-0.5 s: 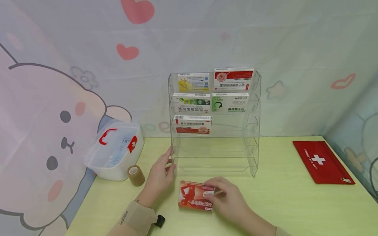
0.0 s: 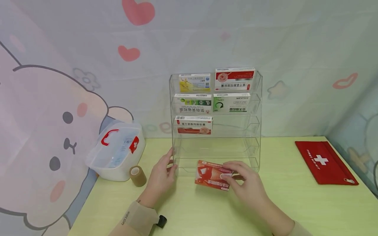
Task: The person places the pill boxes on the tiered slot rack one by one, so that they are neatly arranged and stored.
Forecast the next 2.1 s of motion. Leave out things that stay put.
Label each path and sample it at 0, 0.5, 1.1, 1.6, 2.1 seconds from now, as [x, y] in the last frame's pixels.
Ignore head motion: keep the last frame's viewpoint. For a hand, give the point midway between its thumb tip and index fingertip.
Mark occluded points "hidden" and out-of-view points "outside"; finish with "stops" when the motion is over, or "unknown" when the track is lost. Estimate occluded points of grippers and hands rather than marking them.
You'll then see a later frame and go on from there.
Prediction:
red-orange pill box: [213, 176] [230, 146] [240, 117] [240, 113] [235, 119]
right hand: [219, 169] [236, 142] [246, 115] [244, 111] [239, 116]

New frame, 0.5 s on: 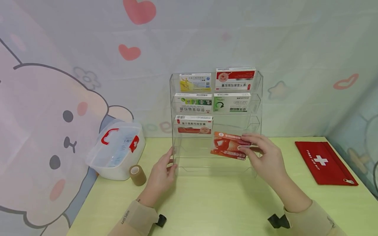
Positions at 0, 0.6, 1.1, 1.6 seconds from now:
red-orange pill box: [230, 146] [240, 116] [240, 113] [236, 119]
right hand: [236, 142] [246, 115] [244, 111] [239, 116]

